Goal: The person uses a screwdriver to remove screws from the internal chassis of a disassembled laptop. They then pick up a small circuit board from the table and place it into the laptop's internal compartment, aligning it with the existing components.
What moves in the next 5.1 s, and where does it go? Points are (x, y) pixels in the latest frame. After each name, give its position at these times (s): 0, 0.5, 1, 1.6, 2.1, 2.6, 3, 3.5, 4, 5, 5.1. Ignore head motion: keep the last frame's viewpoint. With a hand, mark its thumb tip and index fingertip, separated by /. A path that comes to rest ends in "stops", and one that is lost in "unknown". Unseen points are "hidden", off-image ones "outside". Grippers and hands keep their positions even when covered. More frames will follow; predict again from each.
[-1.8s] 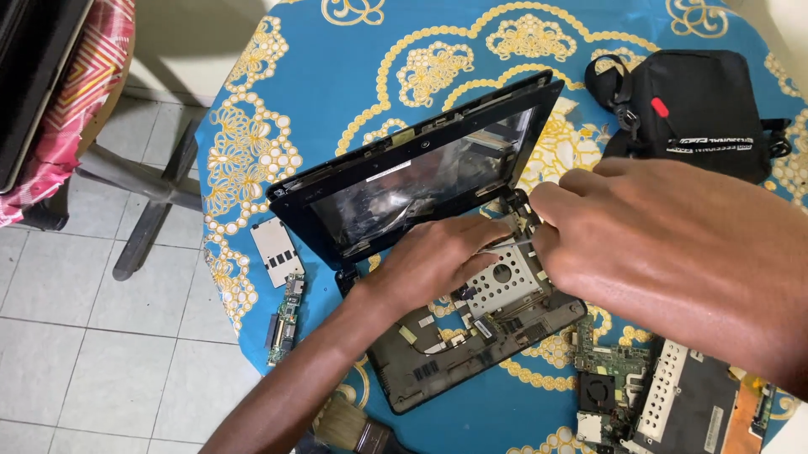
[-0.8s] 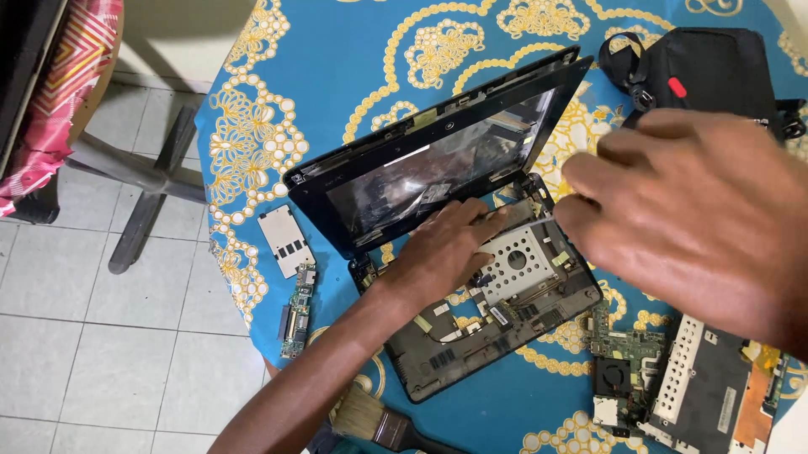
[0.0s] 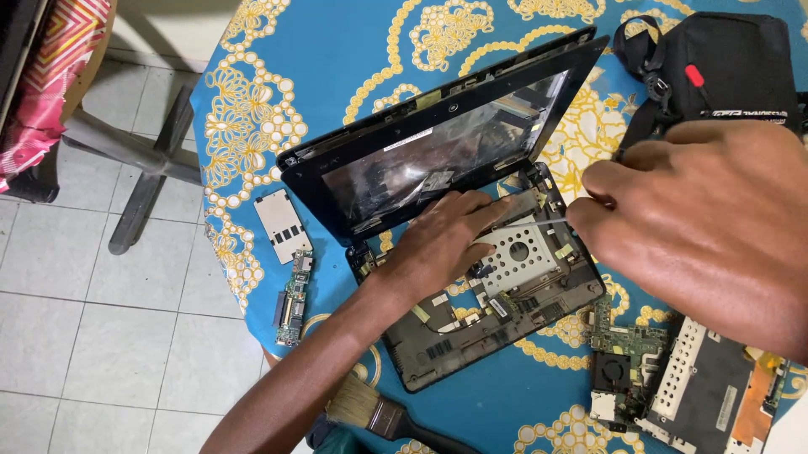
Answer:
long screwdriver with black and blue handle: (558, 221) (580, 228) (576, 231) (561, 230) (585, 230) (585, 218) (584, 233) (576, 230) (580, 237) (571, 224) (588, 234)
right hand: (639, 213)/(634, 223) (639, 254)/(584, 212) (597, 216)/(646, 224) (611, 232)/(643, 257) (606, 254)/(613, 206) (627, 251)/(632, 217) (605, 247)/(648, 258) (606, 233)/(625, 225) (594, 244)/(661, 275) (615, 209)/(641, 245) (643, 234)/(646, 238)

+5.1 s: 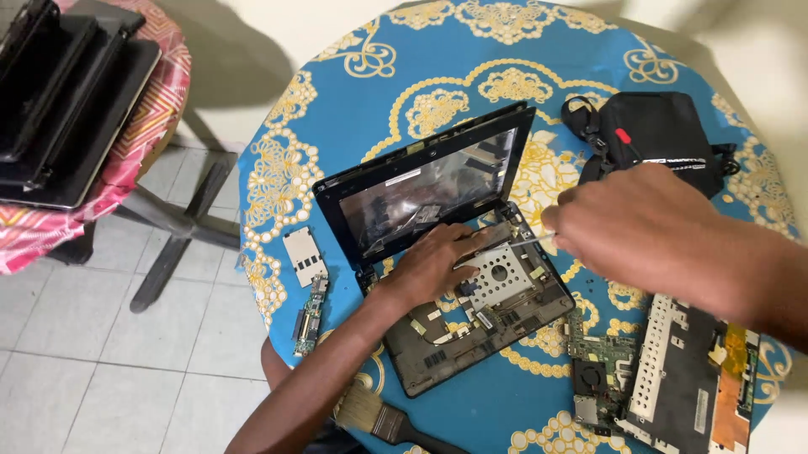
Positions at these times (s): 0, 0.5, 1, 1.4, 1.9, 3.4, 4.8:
long screwdriver with black and blue handle: (540, 238) (471, 424) (448, 429) (514, 426) (510, 326) (652, 316) (638, 311)
left hand: (473, 274)/(490, 237) (475, 276)/(489, 236) (458, 275)/(472, 246) (474, 283)/(474, 250) (426, 308)/(432, 266) (532, 299)/(533, 292) (505, 297)/(510, 293)
right hand: (577, 234)/(581, 239) outside/(507, 443) outside/(487, 435) (543, 451)/(523, 421) (532, 368)/(507, 339) (685, 360)/(670, 328) (689, 333)/(658, 313)

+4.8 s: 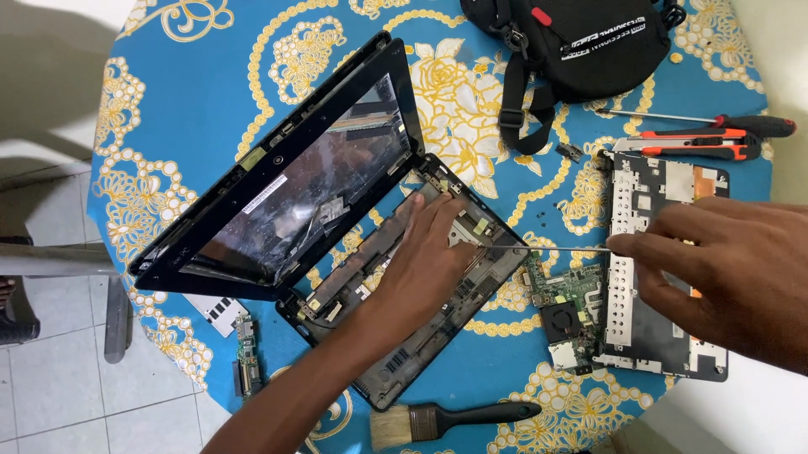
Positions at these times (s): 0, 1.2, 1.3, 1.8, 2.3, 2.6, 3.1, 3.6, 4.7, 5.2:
long screwdriver with black and blue handle: (587, 250) (516, 226) (508, 231) (624, 173) (500, 246) (497, 259) (485, 259) (482, 268) (673, 378) (653, 385)
left hand: (447, 264)/(450, 261) (445, 259)/(454, 257) (445, 261)/(451, 262) (474, 258)/(474, 255) (251, 317)/(258, 306) (256, 299)/(220, 254) (235, 271)/(222, 241) (199, 330)/(178, 288) (322, 420)/(299, 389) unknown
right hand: (646, 262)/(610, 247) (607, 219)/(612, 220) (628, 227)/(608, 217) (662, 227)/(653, 245) (511, 300)/(489, 291) (509, 306)/(493, 293) (499, 306)/(499, 293) (502, 314)/(488, 297) (642, 388)/(640, 363) (614, 396)/(611, 377)

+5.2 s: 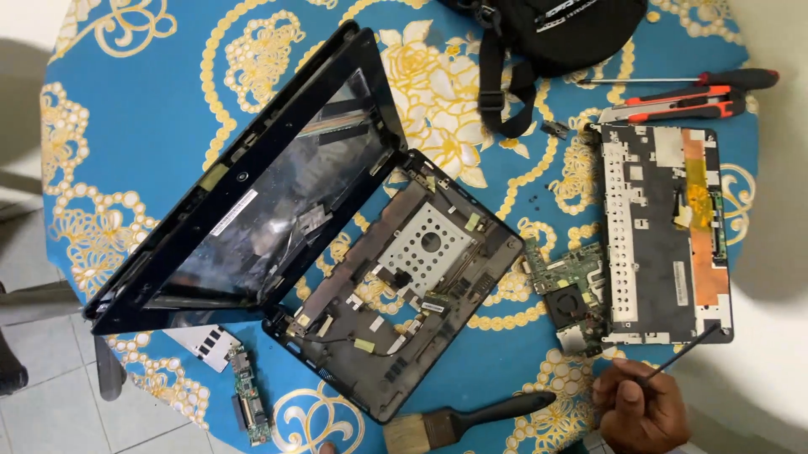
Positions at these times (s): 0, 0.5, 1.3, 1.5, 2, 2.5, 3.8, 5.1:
long screwdriver with black and blue handle: (667, 364) (640, 355) (573, 354) (553, 349) (551, 328) (556, 342) (559, 343) (576, 372)
small narrow green circuit board: (249, 395) (249, 395) (249, 395) (249, 395) (221, 449) (288, 402) (317, 409) (396, 324)
right hand: (629, 381)/(623, 360) (607, 366)/(601, 351) (590, 374)/(588, 348) (586, 369)/(572, 340) (593, 354)/(576, 337) (592, 360)/(587, 341) (597, 365)/(593, 348) (621, 386)/(603, 342)

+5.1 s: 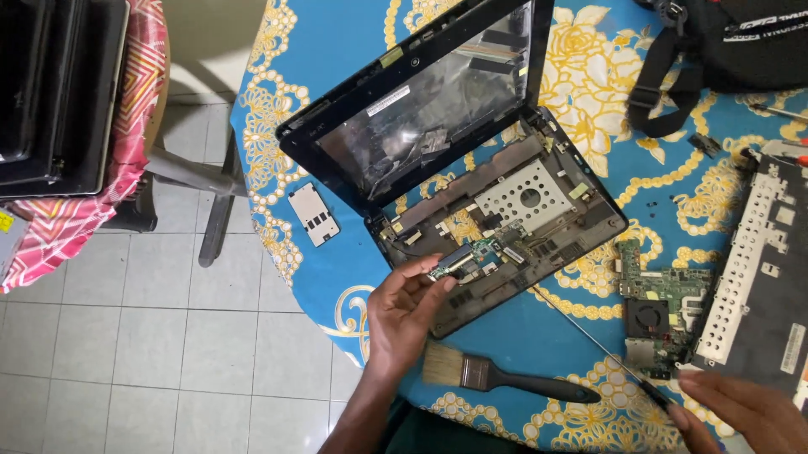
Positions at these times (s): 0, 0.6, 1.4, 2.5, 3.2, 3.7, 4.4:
small narrow green circuit board: (470, 255) (461, 249) (455, 257) (454, 245) (465, 259) (371, 212) (567, 148)
left hand: (449, 285)/(436, 259) (439, 291)/(428, 257) (447, 315)/(427, 282) (459, 307)/(435, 277) (462, 318)/(461, 270) (416, 240)/(405, 216) (584, 181)/(535, 90)
right hand: (669, 420)/(667, 368) (498, 363)/(494, 313) (493, 364)/(491, 318) (496, 365)/(495, 320) (497, 366)/(498, 322) (501, 363)/(501, 316) (511, 357)/(510, 317)

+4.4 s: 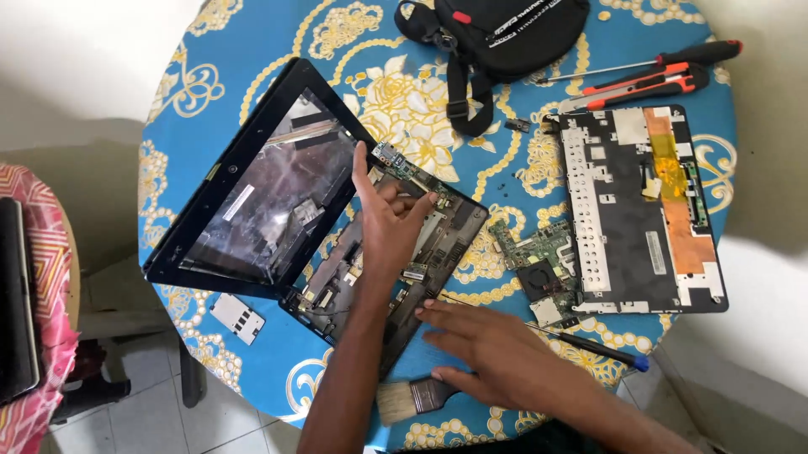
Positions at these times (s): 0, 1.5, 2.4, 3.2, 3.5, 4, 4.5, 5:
left hand: (432, 195)/(360, 143) (426, 196)/(413, 169) (429, 195)/(416, 171) (431, 196)/(418, 171) (434, 196)/(425, 173) (437, 196)/(437, 183) (436, 198)/(439, 187) (444, 205)/(443, 192)
right hand: (433, 368)/(423, 332) (453, 206)/(457, 204) (455, 204)/(461, 205) (454, 203)/(461, 203) (455, 203)/(460, 203) (454, 204)/(461, 204) (454, 204)/(461, 205) (466, 191)/(459, 186)

